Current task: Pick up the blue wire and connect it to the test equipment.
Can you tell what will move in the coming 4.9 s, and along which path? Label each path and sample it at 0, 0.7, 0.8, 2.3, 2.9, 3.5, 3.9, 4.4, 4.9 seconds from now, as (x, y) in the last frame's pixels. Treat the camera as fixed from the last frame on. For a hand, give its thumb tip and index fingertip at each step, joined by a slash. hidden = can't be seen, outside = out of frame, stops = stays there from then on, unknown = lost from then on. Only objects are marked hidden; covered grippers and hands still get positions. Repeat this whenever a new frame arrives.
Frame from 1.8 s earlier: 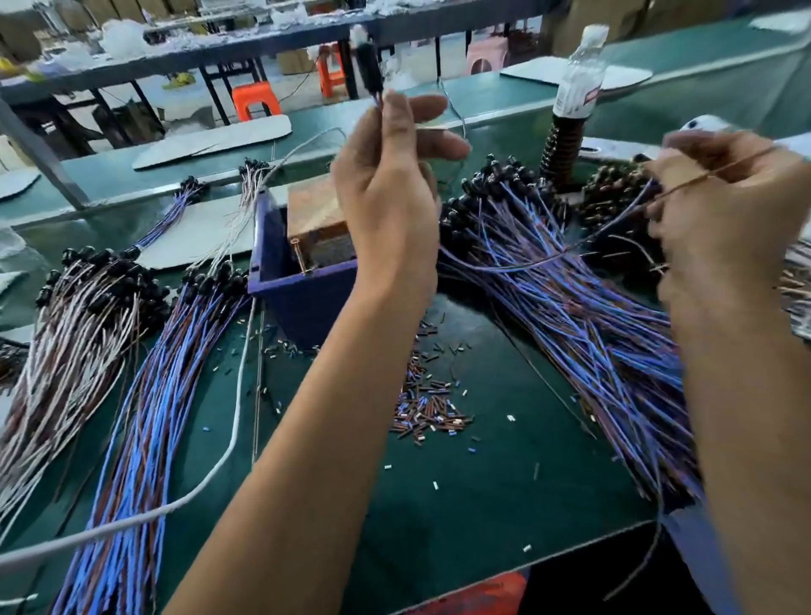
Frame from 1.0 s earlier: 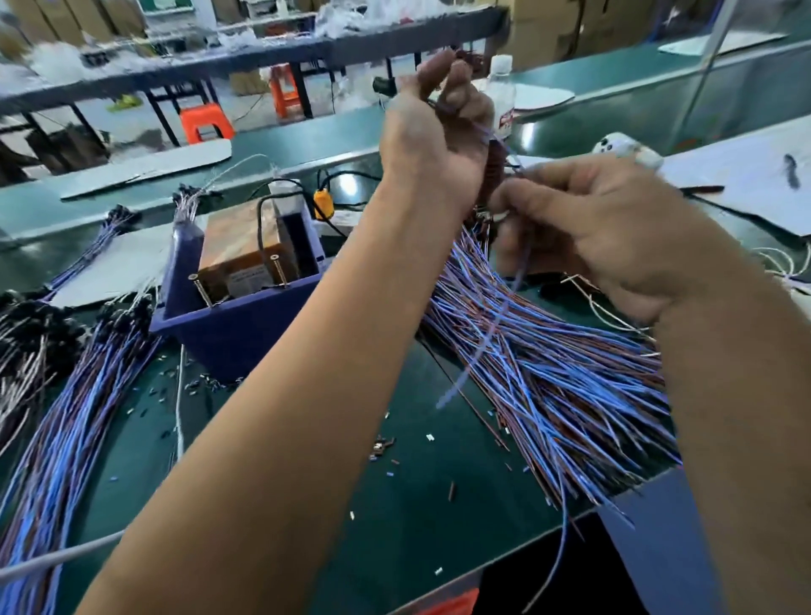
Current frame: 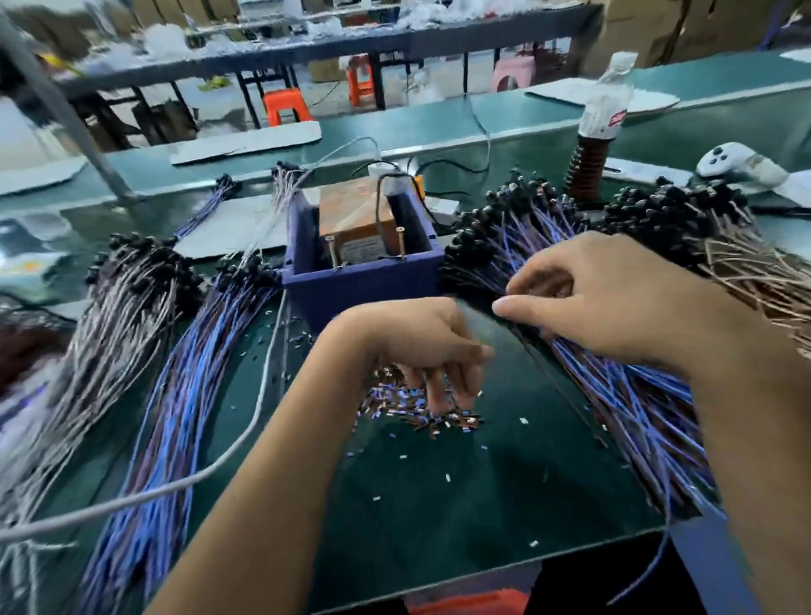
blue and brown wire with black indicator lamp: hidden hidden hidden (342, 274) (387, 307) (391, 310) (385, 313) (348, 299) (369, 327)
left hand: (485, 351)/(464, 387) (222, 327)/(229, 322) (227, 316)/(229, 299) (273, 188)/(288, 215) (360, 313)/(363, 311) (369, 313)/(367, 328) (387, 311)/(386, 323) (359, 294)/(369, 311) (323, 283)/(331, 299)
right hand: (491, 299)/(512, 307) (252, 346)/(252, 359) (248, 342)/(252, 357) (375, 267)/(381, 281) (415, 306)/(421, 315) (423, 293)/(431, 311) (412, 300)/(424, 321) (404, 307)/(406, 307) (424, 268)/(416, 282)

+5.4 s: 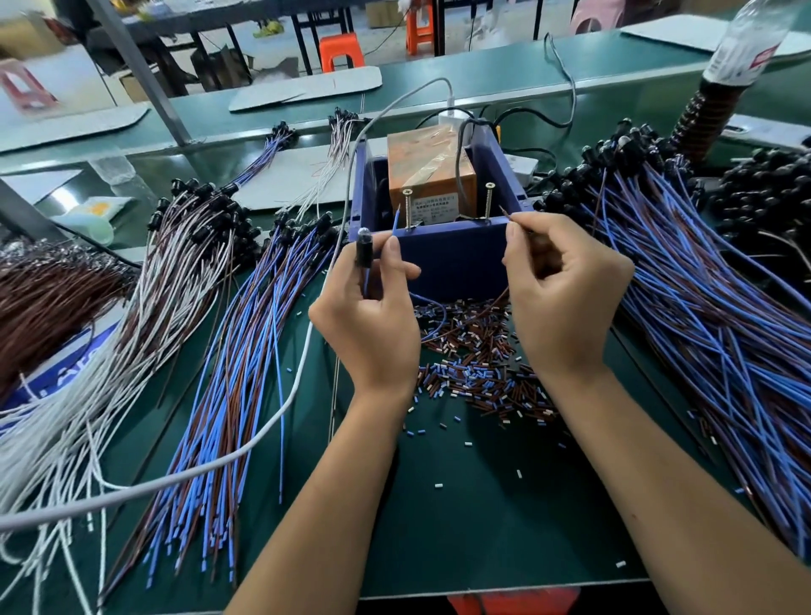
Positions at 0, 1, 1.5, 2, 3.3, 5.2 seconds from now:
blue and brown wire with black indicator lamp: (433, 307) (503, 322) outside (723, 297) hidden hidden
left hand: (382, 238)/(390, 242) (451, 191)/(468, 213) outside (743, 97)/(759, 168) (448, 310)/(419, 329) (373, 146)/(362, 137)
right hand: (525, 218)/(514, 218) (630, 187)/(608, 193) outside (804, 151)/(808, 136) (474, 300)/(456, 291) (485, 250)/(488, 266)

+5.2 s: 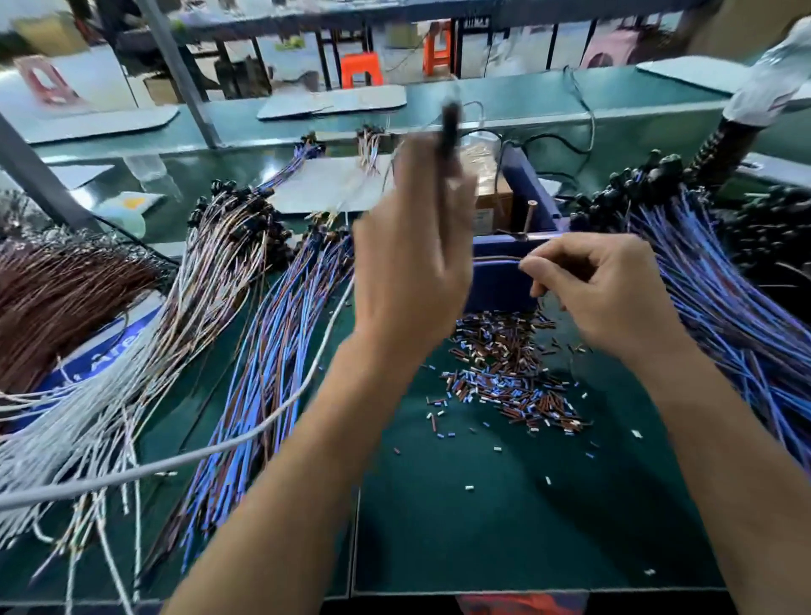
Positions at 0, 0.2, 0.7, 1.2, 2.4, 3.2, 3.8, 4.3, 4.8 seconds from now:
blue and brown wire with black indicator lamp: (488, 259) (527, 315) (499, 317) (474, 290) (479, 349) (474, 355) (624, 347) outside (731, 269)
left hand: (439, 160)/(428, 151) (507, 308)/(529, 263) (491, 314)/(497, 293) (469, 296)/(470, 301) (421, 260)/(426, 250) (418, 265)/(436, 261) (618, 218)/(640, 214) outside (690, 184)/(647, 228)
right hand: (522, 264)/(524, 279) (515, 279)/(514, 293) (515, 296)/(518, 300) (532, 277)/(524, 301) (565, 241)/(556, 231) (557, 243)/(548, 230) (757, 203)/(745, 194) outside (777, 307)/(783, 315)

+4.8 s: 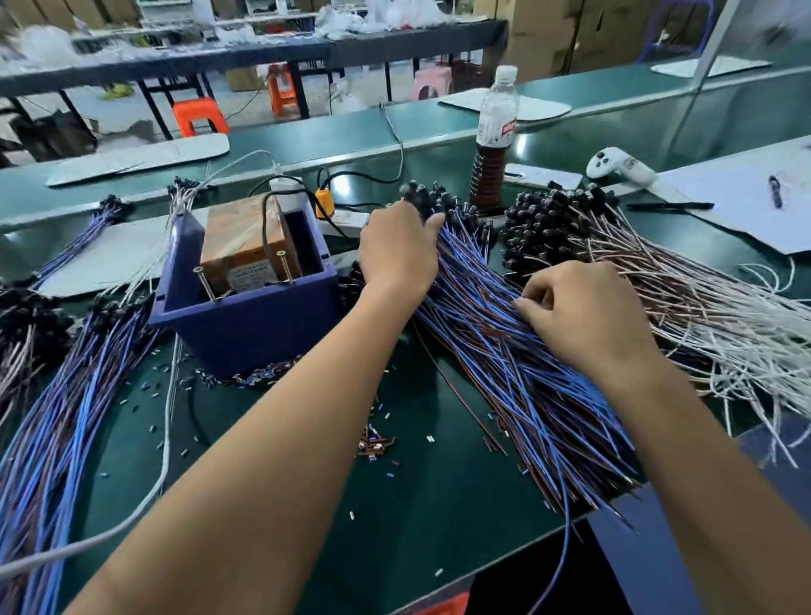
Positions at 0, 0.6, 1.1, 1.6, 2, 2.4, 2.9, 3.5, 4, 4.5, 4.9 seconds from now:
blue and brown wire with black indicator lamp: hidden hidden hidden hidden (75, 371) (12, 301) (241, 344) (256, 337) (262, 362) (259, 350) (251, 343)
left hand: (437, 207)/(413, 250) (302, 422)/(293, 459) (52, 406)/(62, 406) (79, 354)/(68, 350) (80, 319)/(75, 315) outside (143, 266)/(166, 289) (220, 353)/(227, 348) (246, 369)/(259, 347) (262, 342)/(262, 350) (259, 336)/(266, 346)
right hand: (512, 298)/(521, 302) (320, 388)/(328, 390) (94, 421)/(98, 412) (74, 420)/(108, 391) (56, 399)/(96, 398) (27, 336)/outside (277, 331)/(281, 345) (316, 322)/(317, 326) (313, 320)/(316, 335) (317, 308)/(316, 324) (277, 331)/(269, 335)

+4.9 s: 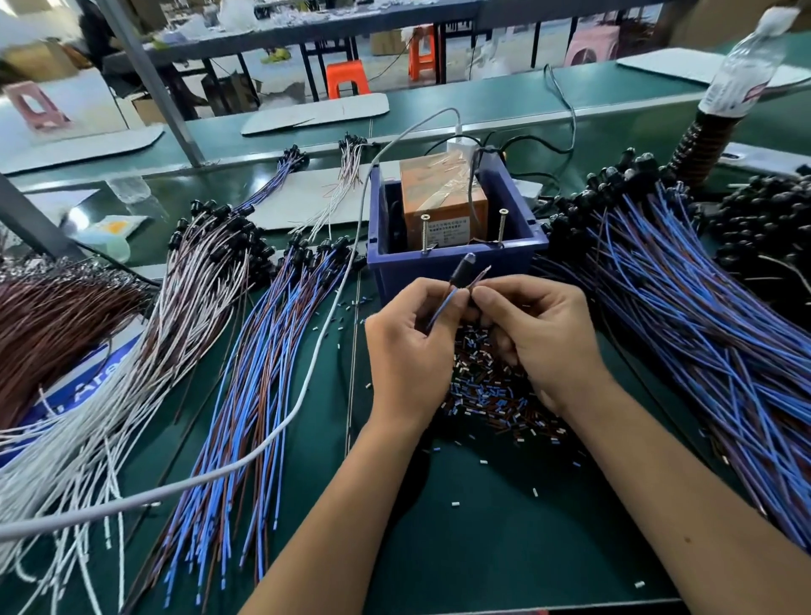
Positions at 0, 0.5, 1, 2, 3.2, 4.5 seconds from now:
blue and brown wire with black indicator lamp: (450, 298) (444, 324) (459, 368) (456, 376) (792, 199) hidden
left hand: (459, 293)/(463, 304) (415, 275)/(421, 286) (393, 267)/(404, 265) (388, 275)/(403, 271) (695, 98)/(710, 167) (301, 339)/(295, 350)
right hand: (476, 291)/(472, 293) (504, 272)/(507, 283) (538, 247)/(524, 237) (537, 249)/(521, 240) outside (330, 349)/(331, 357)

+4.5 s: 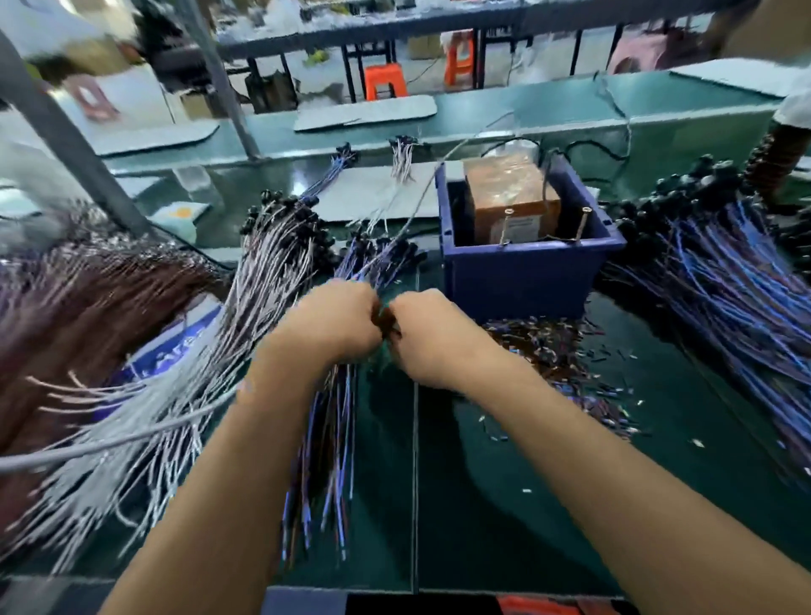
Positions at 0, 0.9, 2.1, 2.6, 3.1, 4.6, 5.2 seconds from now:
blue and brown wire with black indicator lamp: hidden hidden (446, 280) (562, 300) (552, 307) (545, 325) (529, 360)
left hand: (370, 325)/(364, 335) (380, 268)/(375, 264) unknown
right hand: (398, 336)/(401, 343) (387, 308)/(379, 313) (540, 322)/(517, 327) (569, 306)/(565, 323) (562, 304)/(565, 311) (605, 255)/(591, 258) (622, 246)/(603, 240)

